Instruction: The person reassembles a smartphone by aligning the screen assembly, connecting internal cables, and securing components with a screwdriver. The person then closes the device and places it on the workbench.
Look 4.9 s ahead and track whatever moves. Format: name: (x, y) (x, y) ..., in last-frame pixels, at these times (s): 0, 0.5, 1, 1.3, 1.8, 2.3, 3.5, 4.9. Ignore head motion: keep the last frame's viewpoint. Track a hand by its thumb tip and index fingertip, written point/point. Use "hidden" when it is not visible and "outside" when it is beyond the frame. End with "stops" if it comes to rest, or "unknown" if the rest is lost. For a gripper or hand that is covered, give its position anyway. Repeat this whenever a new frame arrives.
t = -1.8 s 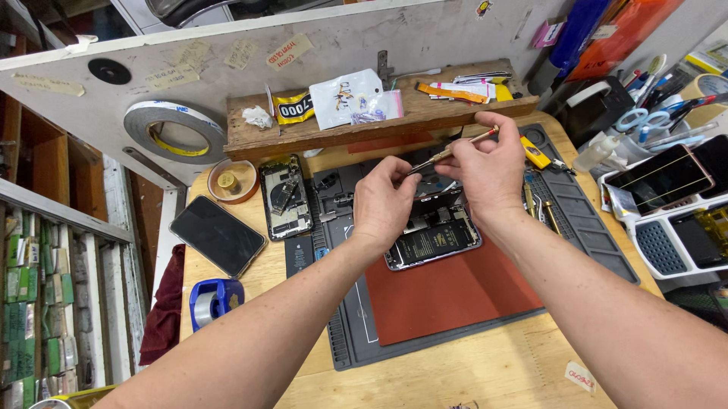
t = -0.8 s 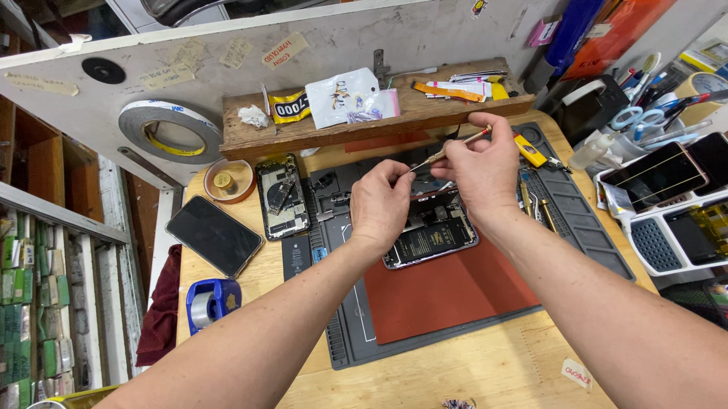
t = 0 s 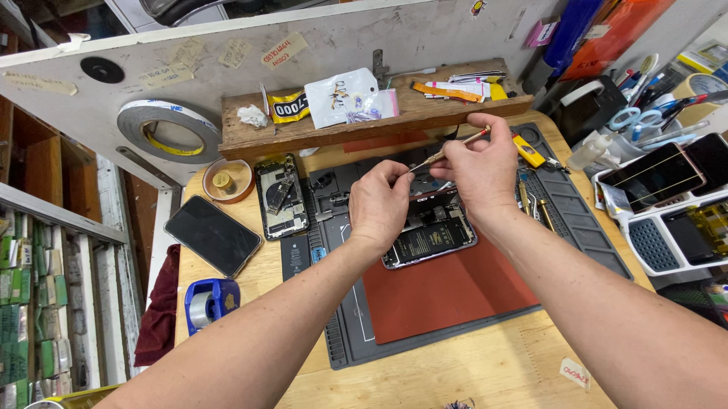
opened smartphone with attached screen: (429, 229) (429, 229) (428, 230) (429, 230) (429, 230) (427, 230) (417, 228) (409, 234)
copper-colored precision screwdriver: (450, 149) (450, 148) (451, 149) (451, 150) (451, 150) (479, 178) (458, 205) (438, 211)
right hand: (449, 147)/(468, 119) (450, 147)/(470, 120) (449, 149)/(469, 121) (449, 149)/(470, 121) (449, 148)/(470, 121) (480, 173)/(506, 144) (448, 204)/(470, 178) (416, 208)/(415, 181)

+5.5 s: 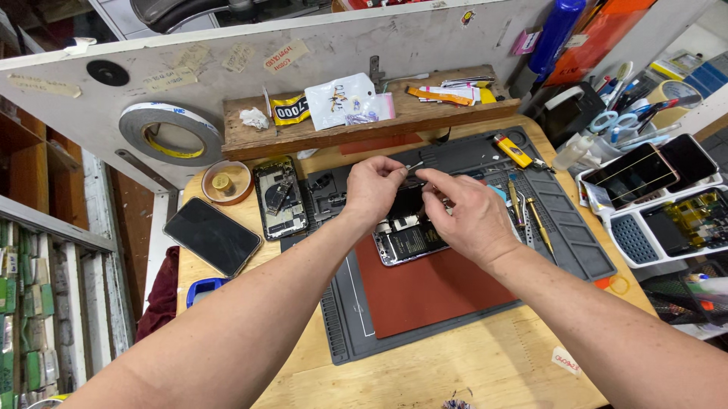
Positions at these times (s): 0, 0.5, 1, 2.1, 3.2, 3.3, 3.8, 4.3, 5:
copper-colored precision screwdriver: (441, 200) (444, 196) (432, 208) (432, 205) (457, 147) (452, 144) (446, 146) stops
right hand: (427, 198)/(419, 174) (434, 204)/(460, 163) (422, 212)/(438, 193) (421, 206)/(437, 199) (456, 146)/(501, 109) (445, 140)/(488, 104) (438, 145)/(471, 107) stops

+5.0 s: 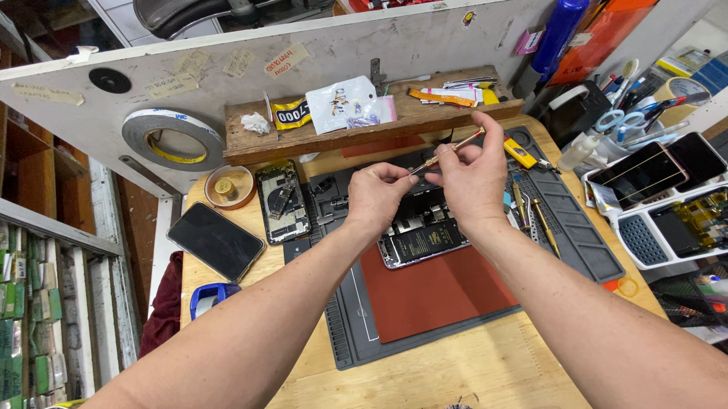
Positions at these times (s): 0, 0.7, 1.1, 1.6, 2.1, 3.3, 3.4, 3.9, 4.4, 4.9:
opened smartphone with attached screen: (423, 228) (423, 229) (420, 227) (412, 227) (407, 228) (412, 229) stops
copper-colored precision screwdriver: (448, 151) (449, 153) (463, 159) (433, 199) (425, 202) (433, 166) stops
left hand: (414, 180)/(408, 179) (414, 182)/(406, 179) (399, 166)/(404, 192) (386, 211)/(397, 192) (388, 210)/(397, 191) (395, 205)/(395, 184) (397, 201)/(395, 186) (398, 193)/(395, 189) stops
right hand: (441, 150)/(471, 115) (445, 149)/(477, 119) (458, 157)/(497, 123) (424, 199)/(445, 169) (417, 204)/(434, 174) (433, 157)/(463, 132) (428, 154)/(459, 128) (430, 155)/(457, 134) stops

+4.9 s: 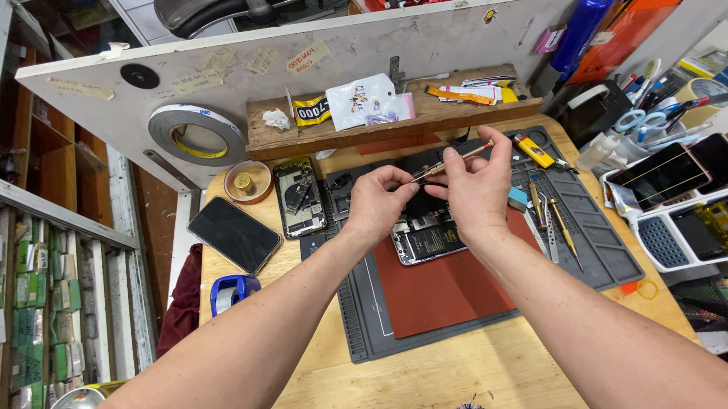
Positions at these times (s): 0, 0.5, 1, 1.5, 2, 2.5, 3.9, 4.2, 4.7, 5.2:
opened smartphone with attached screen: (430, 227) (430, 228) (430, 228) (431, 228) (431, 228) (431, 229) (417, 224) stops
copper-colored precision screwdriver: (453, 160) (453, 161) (453, 161) (454, 161) (454, 161) (454, 162) (436, 197) stops
left hand: (417, 186)/(414, 186) (417, 187)/(414, 187) (417, 188)/(414, 186) (417, 187)/(412, 187) (418, 187)/(412, 187) (418, 187)/(413, 187) (401, 208)/(406, 191) stops
right hand: (449, 152)/(476, 131) (449, 154)/(477, 131) (450, 153)/(478, 130) (452, 153)/(479, 132) (452, 152)/(479, 132) (452, 154)/(478, 132) (430, 199)/(444, 172) stops

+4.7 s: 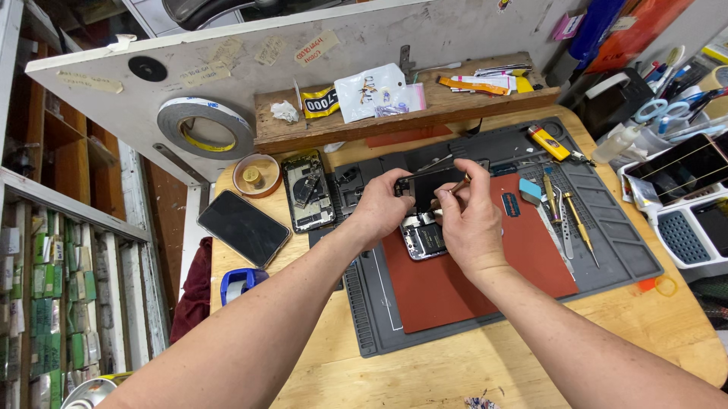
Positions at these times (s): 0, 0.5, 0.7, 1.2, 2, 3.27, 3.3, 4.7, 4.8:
opened smartphone with attached screen: (428, 219) (427, 219) (427, 219) (421, 228) (424, 226) (464, 223) (464, 224) (457, 247) (450, 245)
copper-colored precision screwdriver: (450, 191) (450, 190) (449, 191) (430, 197) hidden (542, 224) (542, 227) (532, 225) (532, 225)
left hand: (412, 202)/(417, 186) (412, 201)/(417, 185) (413, 202)/(418, 184) (413, 201)/(419, 185) (412, 202)/(420, 186) (439, 215)/(433, 207) (441, 219)/(435, 209) (443, 270)/(450, 202) (443, 257)/(443, 187)
right hand: (443, 193)/(459, 164) (442, 193)/(459, 164) (441, 194)/(457, 165) (419, 204)/(423, 173) (424, 192)/(421, 169) (535, 204)/(543, 173) (531, 209)/(537, 175) (474, 289)/(455, 226) (457, 290)/(450, 231)

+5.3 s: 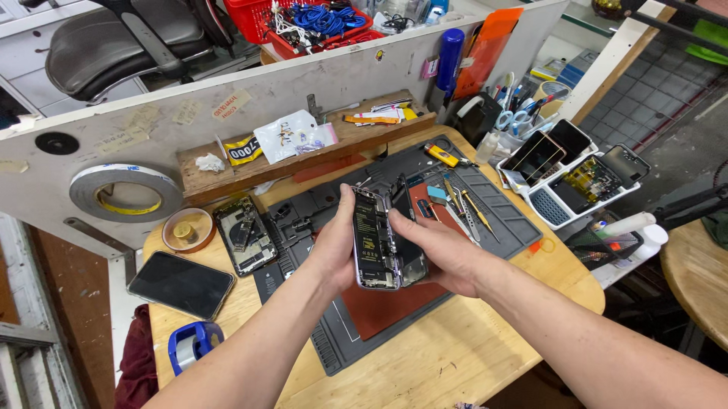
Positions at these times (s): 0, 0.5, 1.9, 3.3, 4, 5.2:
left hand: (347, 186)/(385, 198) (389, 237)/(385, 208) (346, 179)/(390, 197) (353, 185)/(378, 204) (325, 172)/(382, 188) (372, 220)/(375, 216)
right hand: (396, 213)/(381, 229) (401, 209)/(391, 221) (381, 255)/(395, 208) (379, 251)/(376, 223) (378, 245)/(380, 209) (417, 215)/(412, 222)

